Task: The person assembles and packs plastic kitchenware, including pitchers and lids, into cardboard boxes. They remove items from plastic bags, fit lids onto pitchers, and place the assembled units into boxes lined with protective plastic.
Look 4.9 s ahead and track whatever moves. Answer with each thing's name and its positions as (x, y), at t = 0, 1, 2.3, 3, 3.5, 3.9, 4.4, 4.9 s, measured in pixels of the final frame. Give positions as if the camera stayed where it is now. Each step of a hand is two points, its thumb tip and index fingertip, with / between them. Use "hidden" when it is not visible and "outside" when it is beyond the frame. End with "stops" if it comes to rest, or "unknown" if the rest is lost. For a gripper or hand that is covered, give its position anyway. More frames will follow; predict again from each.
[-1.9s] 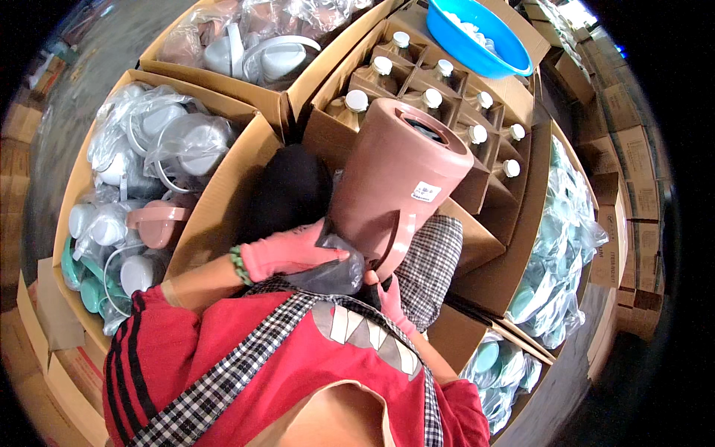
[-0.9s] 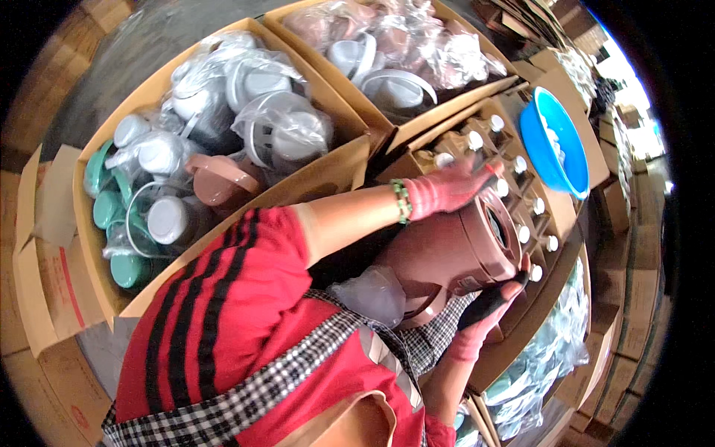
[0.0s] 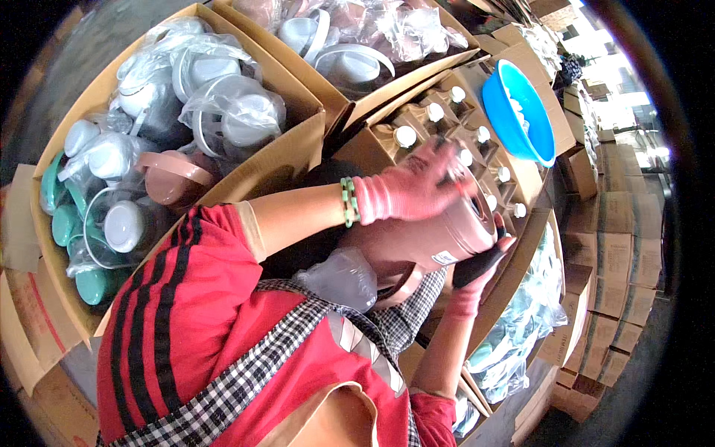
pink thermos jug body: (408, 240) (413, 232) (413, 232) (413, 232) (412, 244) (417, 243) (439, 250) (438, 248)
pink round thermos base cap: (471, 212) (418, 80) (332, 77) (379, 84) (360, 149) (358, 157) (500, 170) (456, 198)
silver glass thermos liner: (394, 140) (394, 140) (516, 133) (494, 163) (468, 192) (446, 202) (464, 219) hidden
left hand: (462, 199)/(465, 155) (419, 100)/(404, 85) (382, 86)/(402, 88) (401, 79)/(414, 80) (399, 122)/(414, 120) (409, 130)/(425, 125) (470, 173)/(490, 104) (435, 205)/(447, 156)
right hand: (516, 238)/(496, 211) (456, 87)/(435, 116) (585, 190)/(578, 180) (504, 206)/(482, 185) (466, 224)/(486, 192) (442, 223)/(447, 189) (551, 201)/(529, 173) (494, 212)/(474, 192)

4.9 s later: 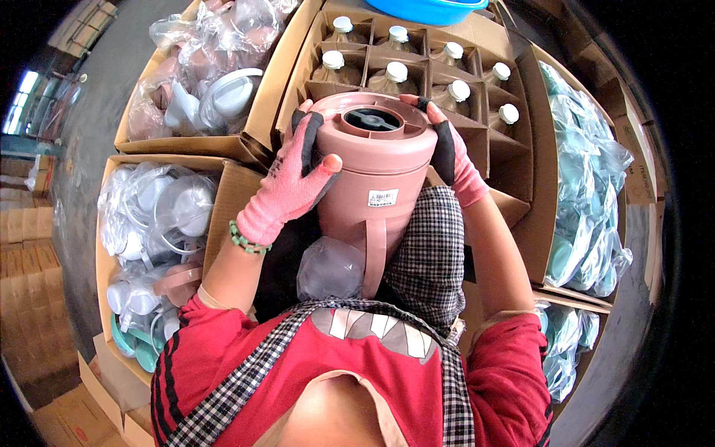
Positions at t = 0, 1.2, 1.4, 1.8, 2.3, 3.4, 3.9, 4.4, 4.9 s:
pink thermos jug body: (369, 207) (377, 218) (344, 216) (349, 209) (349, 216) (337, 229) (347, 225) (347, 225) (353, 227)
pink round thermos base cap: (373, 129) (382, 139) (361, 137) (363, 137) (361, 141) (358, 157) (355, 152) (366, 151) (362, 154)
left hand: (341, 163)/(315, 108) (385, 200)/(350, 137) (332, 118)/(335, 105) (310, 105)/(322, 94) (316, 123)/(317, 108) (308, 98)/(353, 110) (282, 95)/(300, 90) (296, 98)/(310, 91) (324, 125)/(341, 114)
right hand: (432, 103)/(401, 100) (432, 97)/(409, 95) (415, 133)/(411, 119) (437, 130)/(418, 129) (423, 113)/(398, 113) (391, 192)/(413, 152) (422, 140)/(415, 118) (432, 101)/(422, 95) (415, 124)/(391, 121)

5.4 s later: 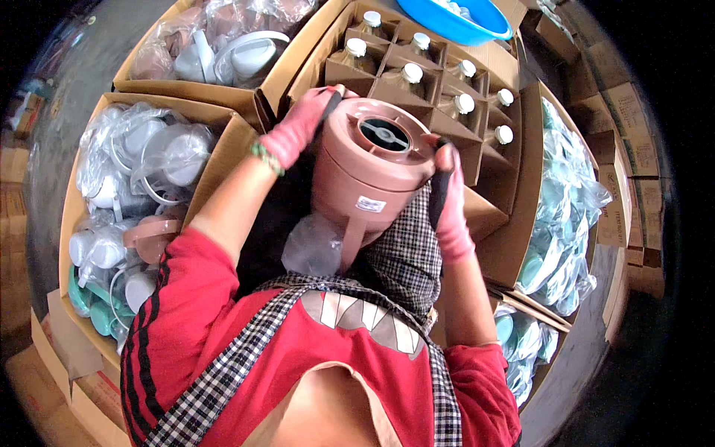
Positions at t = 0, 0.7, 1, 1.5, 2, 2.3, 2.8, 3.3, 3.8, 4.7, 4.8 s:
pink thermos jug body: (360, 201) (353, 205) (354, 204) (364, 210) (354, 207) (354, 207) (350, 198) (360, 204) (400, 206) (370, 207) (370, 207)
pink round thermos base cap: (381, 139) (375, 147) (379, 148) (386, 153) (403, 183) (406, 185) (397, 174) (402, 169) (494, 176) (409, 154) (409, 154)
clear plastic bag: (313, 246) (313, 246) (313, 246) (313, 246) (313, 246) (313, 246) (313, 246) (313, 246) (121, 89) (243, 129) (289, 53)
left hand: (339, 88)/(354, 91) (340, 103)/(358, 101) (345, 114)/(358, 93) (377, 161)/(369, 149) (357, 112)/(389, 143) (366, 118)/(401, 140) (352, 111)/(374, 118) (352, 110)/(370, 123) (68, 145)/(63, 130) (290, 209)/(297, 174) (228, 188)/(225, 147)
right hand: (438, 149)/(429, 140) (430, 155)/(420, 143) (439, 143)/(418, 131) (436, 143)/(413, 129) (433, 198)/(418, 189) (437, 180)/(409, 182) (406, 186)/(409, 169) (354, 262)/(353, 252) (413, 268)/(389, 268) (416, 48)/(424, 23) (459, 26)/(468, 11)

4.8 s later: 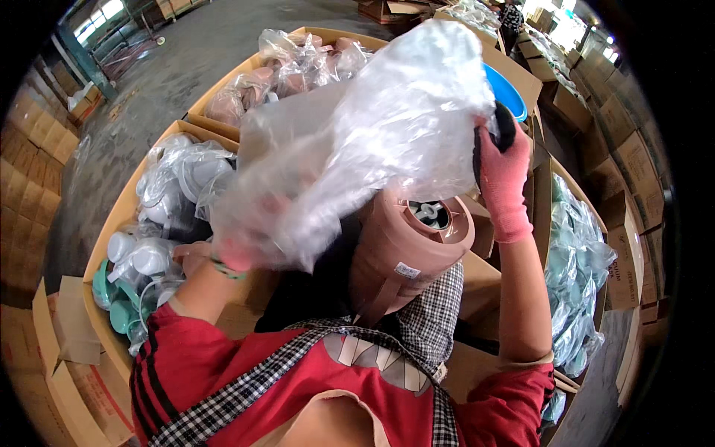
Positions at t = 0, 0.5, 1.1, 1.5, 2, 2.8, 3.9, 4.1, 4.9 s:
pink thermos jug body: (397, 266) (397, 266) (397, 266) (397, 266) (397, 266) (400, 257) (450, 268) (456, 283) (306, 78)
pink round thermos base cap: (427, 218) (427, 218) (427, 218) (427, 218) (427, 218) (421, 209) (480, 181) (420, 151) (193, 98)
clear plastic bag: (363, 140) (317, 145) (410, 141) (428, 160) (423, 186) (446, 217) (470, 223) (460, 228) (290, 74)
left hand: (299, 225)/(301, 195) (251, 161)/(260, 139) (372, 137)/(374, 110) (369, 168)/(369, 154) (364, 203)/(366, 179) (384, 218)/(395, 216) (413, 305)/(413, 304) (446, 315)/(432, 272) (248, 189)/(235, 182)
right hand: (468, 120)/(475, 107) (438, 170)/(443, 133) (464, 164)/(458, 139) (478, 231)/(479, 213) (475, 212)/(481, 194) (363, 305)/(375, 290) (492, 328)/(512, 302) (470, 319)/(501, 289) (397, 162)/(396, 148)

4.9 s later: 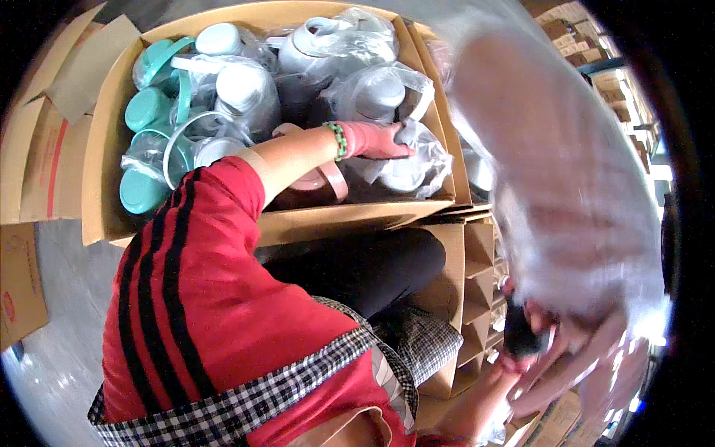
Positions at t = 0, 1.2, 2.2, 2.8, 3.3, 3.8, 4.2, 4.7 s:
pink thermos jug body: (570, 212) (321, 105) stops
clear plastic bag: (564, 184) (339, 137) stops
grey thermos jug: (311, 49) (311, 49) (311, 49) (305, 47) (329, 46) (508, 13) (581, 266) (494, 341)
left hand: (415, 157)/(400, 126) (275, 66)/(275, 52) (291, 31)/(292, 9) (275, 60)/(273, 39) (279, 46)/(272, 34) unknown
right hand: (524, 310)/(527, 292) (361, 167)/(372, 145) (442, 323)/(452, 313) (415, 365)/(424, 360) (402, 352)/(418, 342) (427, 326)/(449, 313) (537, 401)/(539, 339) (465, 393)/(481, 381)

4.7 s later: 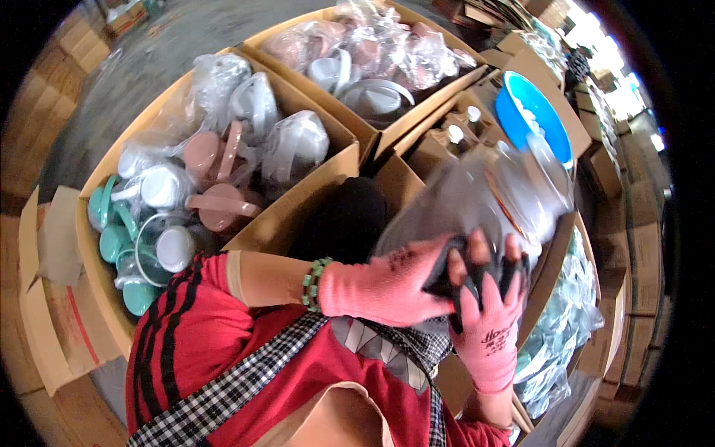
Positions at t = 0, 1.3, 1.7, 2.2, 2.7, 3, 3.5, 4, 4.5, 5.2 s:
grey thermos jug: (475, 223) (444, 291) (467, 285) (505, 241) (420, 240) (429, 241) (429, 246) (431, 238) (440, 248) (438, 233)
clear plastic bag: (184, 106) (195, 39) outside (339, 122) (347, 130) (349, 123) stops
left hand: (457, 301)/(462, 254) outside outside/(446, 1) (423, 205)/(427, 179) (405, 266)/(403, 213) (390, 176)/(392, 150) (484, 189)/(474, 187) (467, 164)/(465, 167) (481, 204)/(483, 178) (488, 187)/(478, 157)
right hand: (465, 295)/(468, 270) (521, 318)/(518, 314) (523, 340)/(514, 339) (472, 319)/(483, 309) (372, 315)/(380, 293) (392, 334)/(395, 308) (501, 219)/(496, 213) (510, 220)/(496, 208) (513, 214)/(502, 206) (517, 205)/(493, 192)

